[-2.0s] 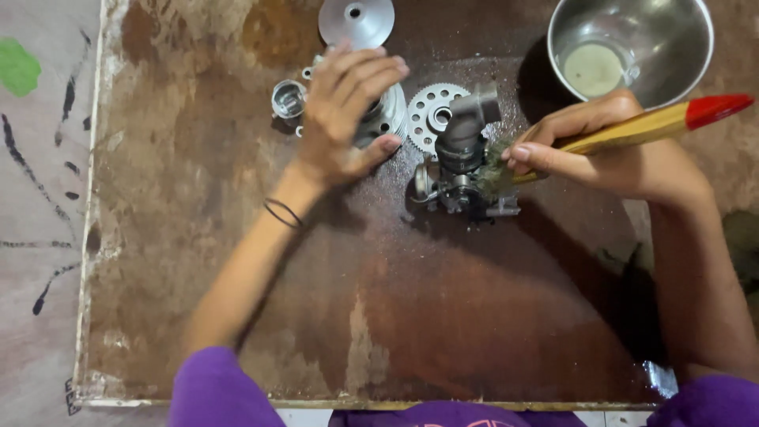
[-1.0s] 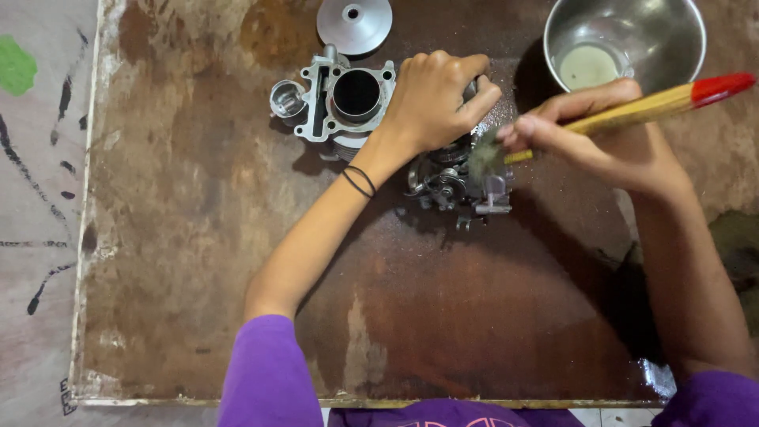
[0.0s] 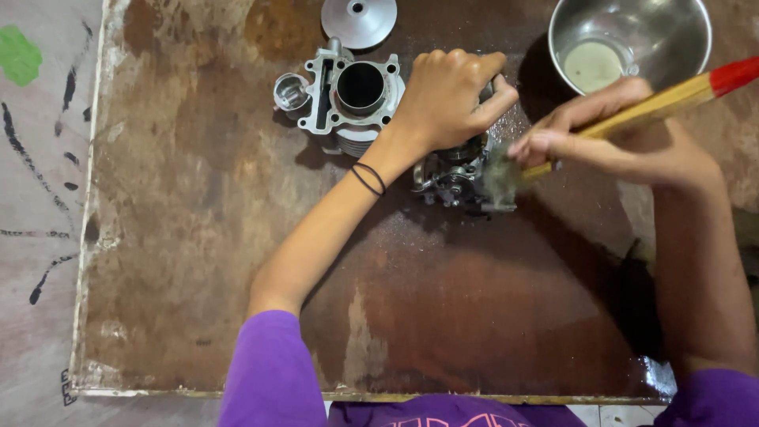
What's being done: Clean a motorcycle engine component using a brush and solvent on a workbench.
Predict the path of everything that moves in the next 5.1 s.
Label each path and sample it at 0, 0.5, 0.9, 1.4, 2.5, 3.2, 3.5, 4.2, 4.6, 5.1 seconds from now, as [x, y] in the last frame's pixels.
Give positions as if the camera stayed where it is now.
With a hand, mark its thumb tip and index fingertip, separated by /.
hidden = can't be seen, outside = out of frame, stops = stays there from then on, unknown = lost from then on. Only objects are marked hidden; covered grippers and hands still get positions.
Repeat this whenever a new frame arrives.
wooden paintbrush with red tip: [623, 123] [620, 125] [620, 127] [617, 138] [713, 45] [683, 17] [677, 26] [657, 55] [611, 160] [590, 168]
metal carburetor with intake pipe: [463, 167] [463, 168] [463, 167] [462, 168] [464, 137] stops
left hand: [504, 83]/[483, 84] [506, 83]/[484, 83] [506, 83]/[483, 85] [509, 85]/[488, 84] [473, 50]/[456, 56] [469, 43]/[452, 47] [469, 45]/[449, 56] [473, 45]/[452, 57] [473, 43]/[456, 55] [465, 39]/[443, 51]
right hand: [540, 147]/[529, 146] [542, 146]/[532, 145] [543, 149]/[531, 157] [542, 161]/[532, 159] [672, 35]/[665, 36] [671, 25]/[668, 18] unknown

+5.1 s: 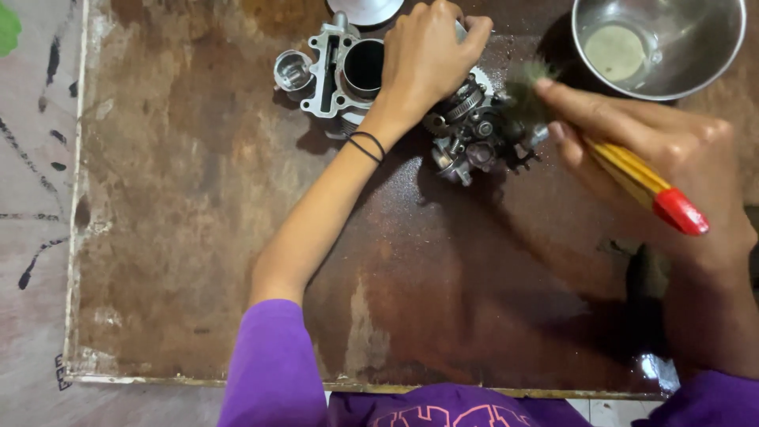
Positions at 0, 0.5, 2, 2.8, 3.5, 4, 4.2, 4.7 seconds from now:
wooden paintbrush with red tip: [611, 154] [634, 142] [642, 164] [632, 188] [635, 133] [626, 140] [615, 137] [611, 108]
metal carburetor with intake pipe: [471, 121] [472, 123] [461, 132] [462, 135] stops
left hand: [476, 16]/[452, 29] [480, 19]/[455, 29] [472, 39]/[457, 43] [480, 58]/[454, 52] [479, 64]/[448, 56] stops
right hand: [544, 140]/[531, 97] [570, 128]/[553, 95] [578, 158]/[552, 123] [564, 175]/[535, 144] [551, 143]/[533, 109] [556, 147]/[533, 115] [553, 133]/[534, 95] [543, 114]/[522, 85]

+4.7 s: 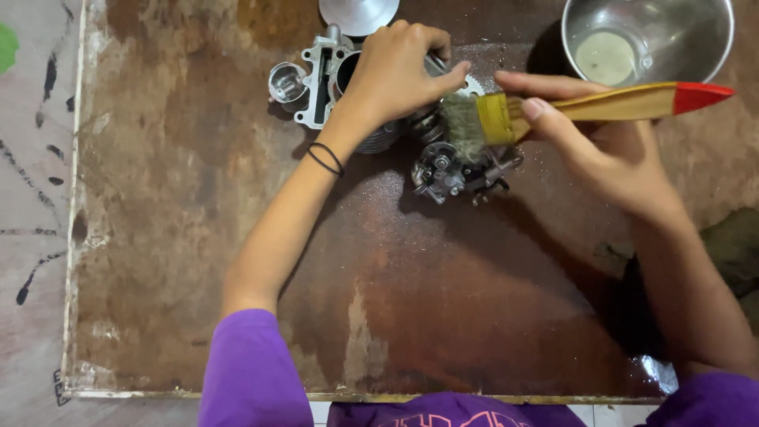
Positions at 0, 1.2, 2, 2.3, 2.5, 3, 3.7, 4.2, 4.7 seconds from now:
wooden paintbrush with red tip: [589, 108] [595, 142] [577, 168] [573, 166] [594, 161] [576, 183] [598, 167] [591, 148] [601, 129]
right hand: [524, 115]/[503, 87] [519, 147]/[501, 123] [524, 149]/[505, 118] [518, 155]/[499, 120] [523, 163]/[502, 134] [520, 169]/[497, 147] [531, 161]/[508, 143] [531, 143]/[506, 121] [535, 141]/[508, 122]

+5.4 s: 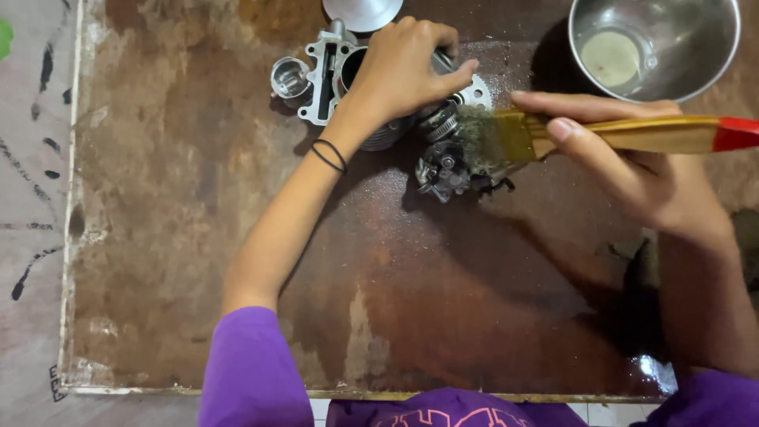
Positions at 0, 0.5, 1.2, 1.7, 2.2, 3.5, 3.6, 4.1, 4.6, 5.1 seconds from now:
wooden paintbrush with red tip: [614, 134] [599, 185] [545, 232] [550, 217] [528, 227] [490, 255] [468, 262] [486, 248] [492, 234] [528, 232]
right hand: [545, 143]/[519, 115] [536, 185]/[508, 155] [512, 230]/[470, 183] [496, 211]/[474, 172] [489, 231]/[459, 192] [465, 250]/[441, 205] [460, 257]/[433, 211] [464, 246]/[440, 210] [463, 240]/[440, 208] [486, 235]/[460, 198]

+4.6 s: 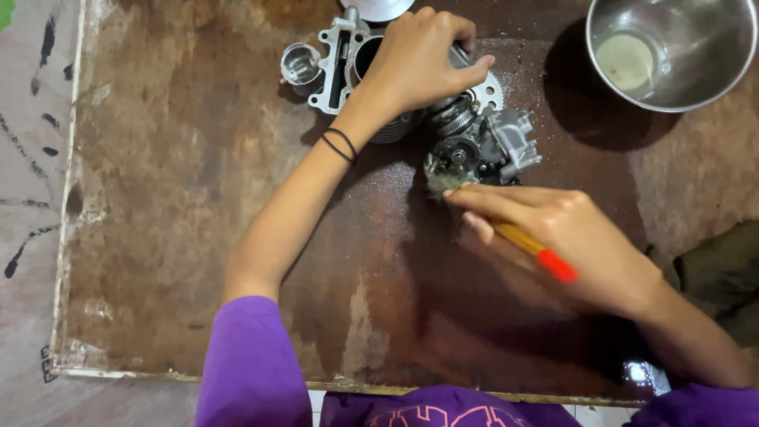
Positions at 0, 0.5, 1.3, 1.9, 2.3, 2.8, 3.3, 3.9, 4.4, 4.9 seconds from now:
wooden paintbrush with red tip: [504, 229] [540, 228] [631, 187] [616, 184] [648, 151] [648, 114] [640, 128] [639, 150] [635, 160] [645, 131]
right hand: [474, 235]/[452, 201] [498, 230]/[473, 192] [567, 180]/[540, 154] [558, 178]/[533, 157] [591, 144]/[563, 126] [599, 100]/[571, 86] [580, 130]/[552, 111] [566, 162]/[537, 138] [569, 162]/[541, 140] [579, 129]/[557, 109]

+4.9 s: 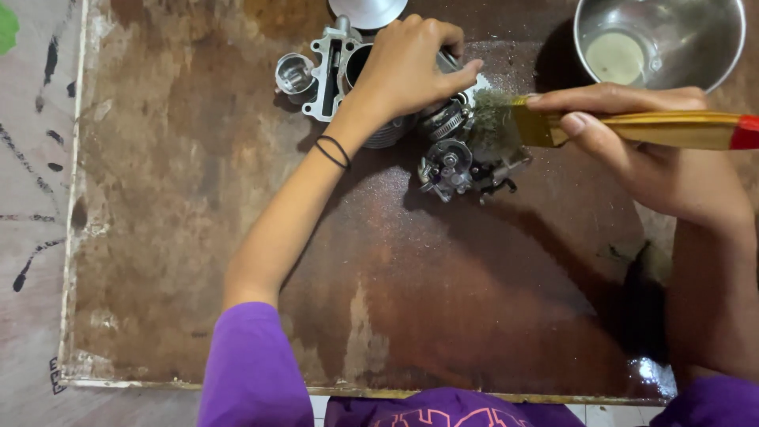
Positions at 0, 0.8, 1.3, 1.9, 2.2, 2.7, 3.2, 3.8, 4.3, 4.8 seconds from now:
wooden paintbrush with red tip: [629, 127] [647, 117] [635, 132] [620, 130] [615, 139] [599, 142] [565, 140] [601, 102] [618, 139] [601, 134]
right hand: [564, 126]/[543, 108] [588, 109]/[567, 97] [569, 134]/[583, 80] [546, 143]/[560, 123] [546, 145]/[564, 128] [538, 145]/[559, 131] [522, 140]/[546, 129] [550, 100]/[565, 95] [538, 143]/[552, 129] [532, 138]/[543, 123]

